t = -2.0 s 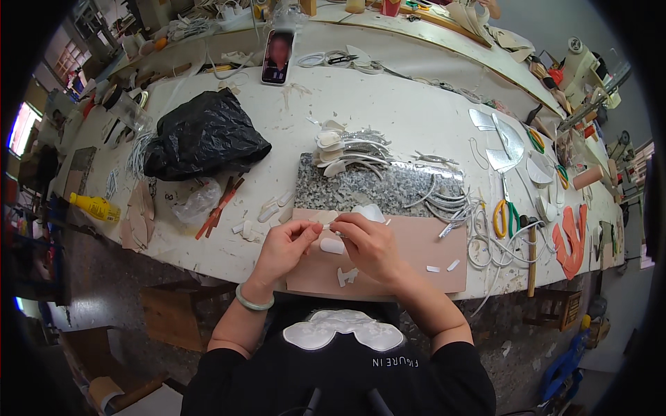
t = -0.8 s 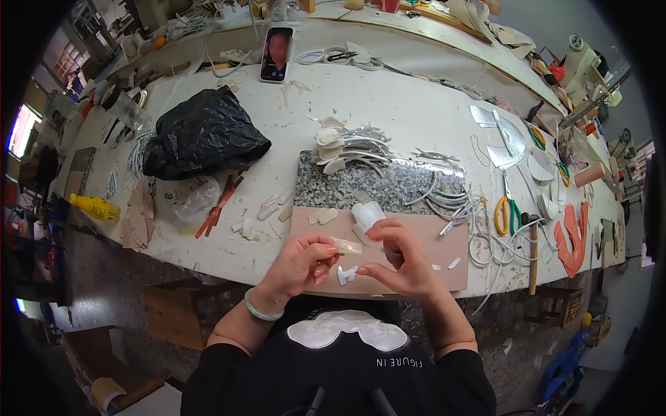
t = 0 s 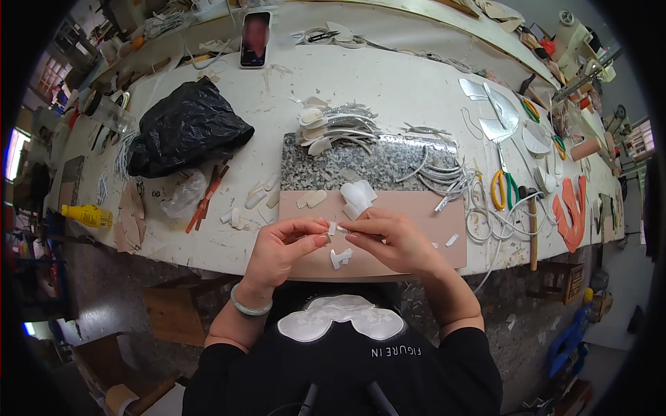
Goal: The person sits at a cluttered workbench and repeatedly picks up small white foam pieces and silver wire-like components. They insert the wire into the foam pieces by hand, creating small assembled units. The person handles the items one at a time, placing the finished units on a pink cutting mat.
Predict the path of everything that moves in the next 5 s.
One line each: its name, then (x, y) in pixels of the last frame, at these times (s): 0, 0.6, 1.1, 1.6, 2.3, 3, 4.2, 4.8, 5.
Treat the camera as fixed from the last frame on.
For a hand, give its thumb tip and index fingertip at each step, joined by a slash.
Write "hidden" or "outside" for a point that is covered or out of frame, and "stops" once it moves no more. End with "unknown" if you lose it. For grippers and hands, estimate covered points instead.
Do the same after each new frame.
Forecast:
beige oval adhesive tab: (327, 229) (333, 245) (337, 246) (341, 254) (331, 253) (334, 241) (311, 222) (313, 105) (312, 105)
silver cord piece: (342, 230) (341, 244) (345, 246) (354, 252) (350, 249) (348, 240) (333, 222) (341, 108) (344, 109)
white oval foam piece: (324, 226) (324, 226) (324, 226) (324, 226) (332, 238) (333, 241) (311, 221) (313, 104) (312, 103)
left hand: (320, 243)/(323, 231) (329, 249)/(332, 240) (334, 247)/(337, 236) (325, 241)/(329, 225) (326, 237)/(331, 227) (327, 240)/(337, 230) (316, 223)/(321, 221) (277, 212)/(279, 200) (274, 209)/(277, 197)
right hand: (352, 240)/(345, 227) (349, 252)/(343, 245) (351, 252)/(345, 245) (354, 260)/(357, 253) (357, 256)/(349, 242) (354, 246)/(356, 239) (347, 225)/(346, 216) (335, 104)/(333, 102) (337, 104)/(339, 100)

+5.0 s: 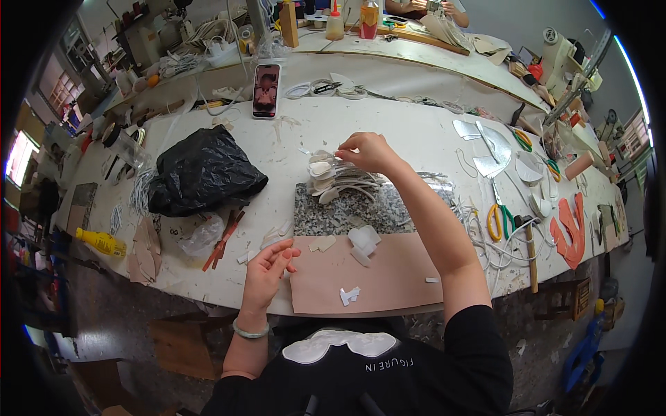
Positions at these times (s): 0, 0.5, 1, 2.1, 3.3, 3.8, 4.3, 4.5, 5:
silver cord piece: hidden hidden (442, 197) (369, 262) (358, 281) (349, 278) (354, 283) (343, 286) (369, 279)
beige oval adhesive tab: (327, 243) (327, 243) hidden (323, 242) (339, 264) (335, 253) (340, 257) (338, 257) (347, 268)
left hand: (288, 252)/(290, 242) (273, 239)/(271, 230) (325, 239)/(322, 223) (314, 247)/(306, 238) (331, 264)/(339, 262) (329, 257)/(336, 252) (334, 263)/(341, 257) (332, 263)/(338, 258) (338, 270)/(346, 255)
right hand: (342, 155)/(344, 152) (419, 223)/(419, 211) (447, 203)/(449, 198) (363, 262)/(366, 253) (362, 266)/(348, 261) (353, 268)/(340, 250) (355, 278)/(347, 255) (347, 278)/(342, 256) (355, 269)/(351, 265)

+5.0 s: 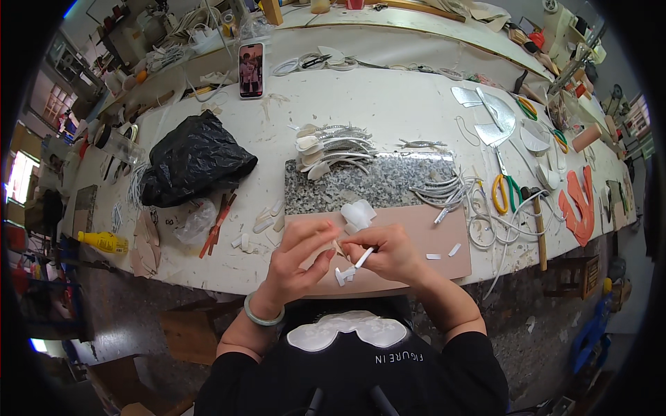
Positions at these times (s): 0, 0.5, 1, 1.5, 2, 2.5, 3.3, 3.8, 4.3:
silver cord piece: (363, 258) (395, 254) (359, 248) (357, 250) (356, 254) (355, 255) (384, 255) (383, 259) (365, 257)
beige oval adhesive tab: (337, 246) (333, 242) (339, 250) (342, 252) (341, 253) (337, 251) (363, 253) (367, 262) (345, 257)
white oval foam piece: hidden hidden hidden hidden hidden hidden (352, 215) (344, 239) (339, 243)
left hand: (328, 250)/(334, 233) (328, 253)/(327, 241) (333, 253)/(334, 242) (338, 257)/(338, 246) (338, 253)/(338, 245) (340, 255)/(340, 242) (347, 225)/(350, 207) (337, 244)/(341, 234) (332, 243)/(337, 227)
right hand: (347, 248)/(343, 243) (372, 249)/(375, 243) (372, 256)/(364, 242) (369, 254)/(368, 253) (366, 257)/(368, 257) (363, 262)/(362, 254) (376, 260)/(375, 259) (378, 264)/(370, 252) (365, 258)/(362, 257)

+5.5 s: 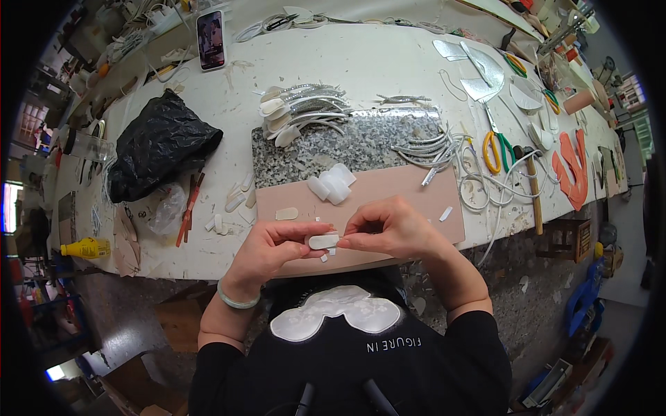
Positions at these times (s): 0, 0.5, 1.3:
silver cord piece: (344, 238) (340, 238) (318, 203)
beige oval adhesive tab: (324, 242) (326, 241) (293, 208)
white oval foam piece: (324, 240) (326, 240) (293, 207)
left hand: (308, 247)/(326, 227) (319, 241)/(326, 225) (303, 215)/(300, 197)
right hand: (346, 244)/(350, 237) (343, 243)/(347, 235) (333, 205)/(332, 194)

